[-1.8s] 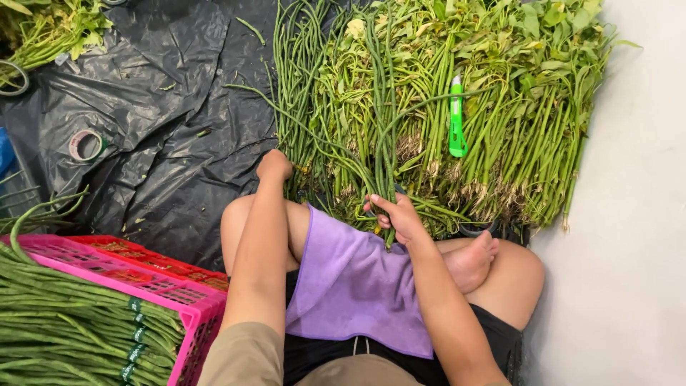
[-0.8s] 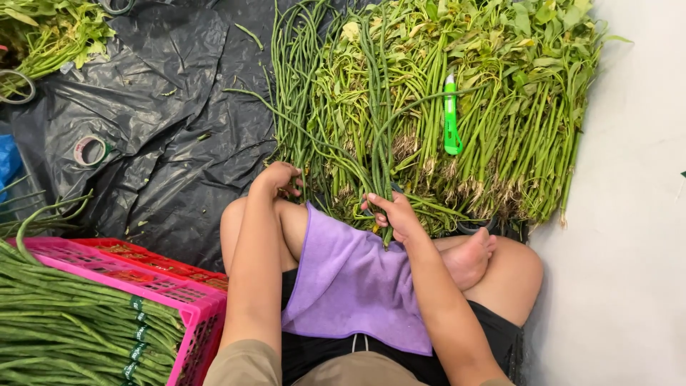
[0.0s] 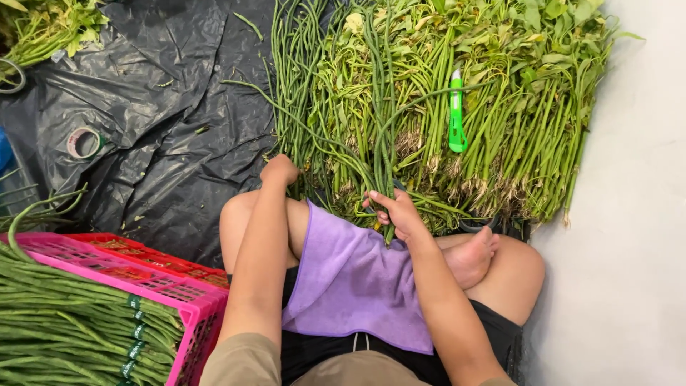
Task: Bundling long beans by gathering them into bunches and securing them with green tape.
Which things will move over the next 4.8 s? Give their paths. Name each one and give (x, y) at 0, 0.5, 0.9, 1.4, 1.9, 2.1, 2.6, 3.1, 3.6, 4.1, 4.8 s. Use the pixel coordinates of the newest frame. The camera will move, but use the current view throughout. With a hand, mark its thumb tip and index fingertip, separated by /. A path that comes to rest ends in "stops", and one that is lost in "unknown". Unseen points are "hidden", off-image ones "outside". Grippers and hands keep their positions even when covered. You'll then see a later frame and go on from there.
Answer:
left hand: (293, 169)/(286, 173) (322, 167)/(320, 170) (348, 169)/(345, 174) (360, 178)/(356, 179) (358, 170)/(355, 178) (313, 150)/(315, 156) (300, 158)/(300, 154) (304, 161)/(296, 161) (328, 166)/(328, 169) (361, 194)/(357, 197) (361, 185)/(357, 194)

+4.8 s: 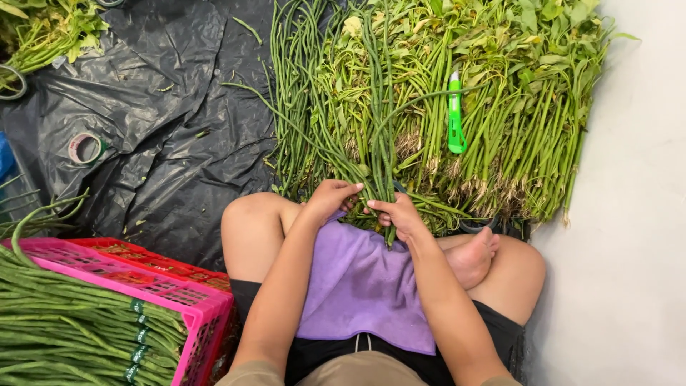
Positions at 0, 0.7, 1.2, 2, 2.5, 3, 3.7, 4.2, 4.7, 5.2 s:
bunch of long green beans: (381, 139) (384, 139) (388, 142) (452, 119) outside (363, 102) (334, 171) (334, 175) (335, 177) (335, 188)
left hand: (360, 187)/(356, 197) (373, 183)/(374, 189) (371, 190)/(378, 193) (260, 125)/(285, 150) outside (376, 128)/(373, 131) (373, 198)/(383, 198) (382, 203)/(392, 199) (400, 227)/(405, 224) (387, 193)/(402, 176)
right hand: (368, 203)/(374, 201) (369, 208)/(376, 207) (390, 201)/(394, 214) (475, 185)/(459, 192) outside/(558, 9) (386, 139)/(413, 133) (392, 203)/(393, 208) (381, 200)/(381, 190) (387, 205)/(395, 201) (391, 219)/(388, 211)

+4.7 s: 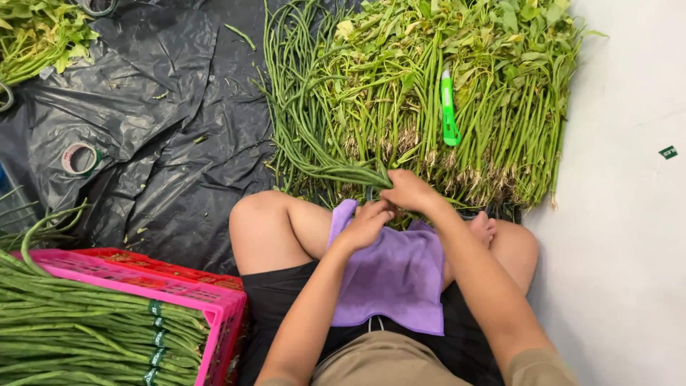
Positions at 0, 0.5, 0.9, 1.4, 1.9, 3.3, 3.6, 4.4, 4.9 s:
bunch of long green beans: (327, 170) (330, 178) (349, 186) (352, 188) (354, 185) (356, 194) (359, 194) stops
left hand: (393, 215)/(397, 213) (380, 181)/(394, 162) (379, 182)/(383, 176) (381, 177)/(375, 182) (372, 174)/(369, 178) (385, 181)/(385, 177) (399, 186)/(392, 173) (407, 201)/(401, 189) (399, 201)/(397, 184)
right hand: (380, 195)/(386, 191) (386, 203)/(382, 198) (453, 139)/(414, 166) (440, 202)/(431, 183) (410, 199)/(408, 208) (367, 174)/(372, 173) (378, 165)/(375, 183) (432, 151)/(413, 167) (433, 168)/(407, 164)

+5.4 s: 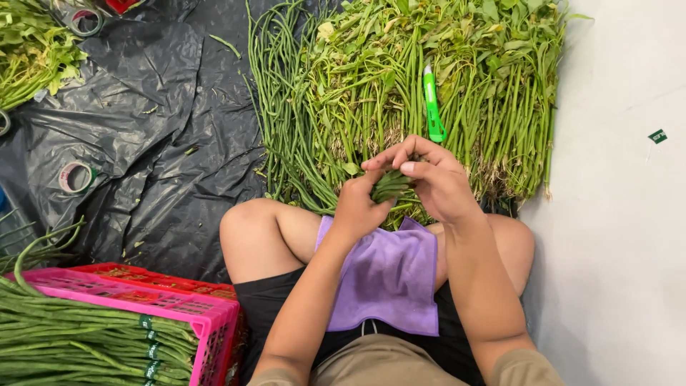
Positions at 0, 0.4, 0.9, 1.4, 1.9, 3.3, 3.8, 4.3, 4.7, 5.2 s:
bunch of long green beans: (352, 200) (364, 209) (367, 210) (367, 203) (365, 202) (335, 174) (344, 197) stops
left hand: (391, 201)/(389, 184) (391, 188)/(380, 192) (398, 202)/(392, 193) (394, 192)/(390, 187) (387, 189)/(389, 184) (372, 151)/(354, 166) (391, 177)/(388, 184) (404, 173)/(399, 184) (395, 171)/(394, 184) (400, 176)/(396, 188)
right hand: (403, 166)/(398, 167) (381, 178)/(390, 162) (374, 189)/(381, 178) (389, 179)/(391, 174) (390, 178)/(387, 170) (399, 201)/(406, 153) (446, 179)/(424, 164) (459, 165)/(426, 165) (454, 156)/(429, 161) (433, 143)/(445, 140)

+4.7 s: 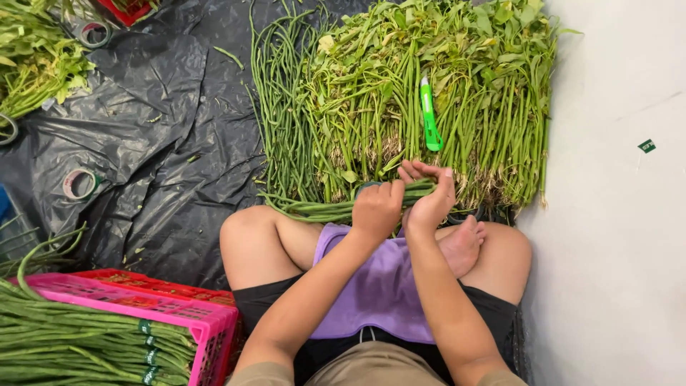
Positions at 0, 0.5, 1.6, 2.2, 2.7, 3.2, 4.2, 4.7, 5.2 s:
bunch of long green beans: (343, 208) (339, 209) (325, 177) (321, 207) (326, 213) stops
left hand: (393, 182)/(392, 195) (398, 187)/(394, 199) (252, 168)/(252, 171) (379, 214)/(380, 194) (375, 205)/(377, 201) (377, 195)/(371, 206) (376, 196)/(365, 202) (370, 191)/(364, 195) (366, 186)/(360, 197)
right hand: (450, 168)/(426, 173) (430, 156)/(441, 153) (438, 148)/(458, 141) (421, 162)/(440, 151) (446, 165)/(429, 146) (376, 196)/(383, 185) (378, 185)/(381, 184) (422, 181)/(418, 179) (409, 204)/(411, 193)

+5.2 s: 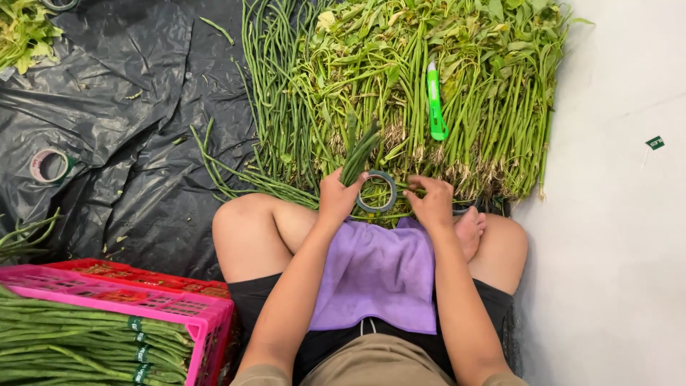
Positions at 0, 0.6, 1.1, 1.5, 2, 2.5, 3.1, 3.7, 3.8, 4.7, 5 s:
thin roll of green tape: (376, 191) (376, 191) (377, 192) (378, 188) (382, 172) (377, 171) (385, 169) (375, 186) (381, 184) stops
left hand: (365, 173)/(358, 185) (365, 174)/(357, 186) (364, 171)/(357, 186) (365, 171)/(361, 186) (363, 167)/(355, 162) (364, 163)/(357, 161) (364, 165)/(357, 162) (364, 171)/(362, 161) (368, 176)/(369, 162) (365, 164)/(358, 157) (366, 164)/(359, 158)
right hand: (406, 191)/(408, 181) (423, 199)/(426, 167) (380, 210)/(378, 197) (376, 205)/(379, 199) (390, 187)/(384, 180) (383, 195)/(383, 176) (401, 167)/(387, 177) (367, 201)/(367, 190) (364, 198)/(373, 177) (372, 186)/(368, 165) (371, 185)/(372, 169)

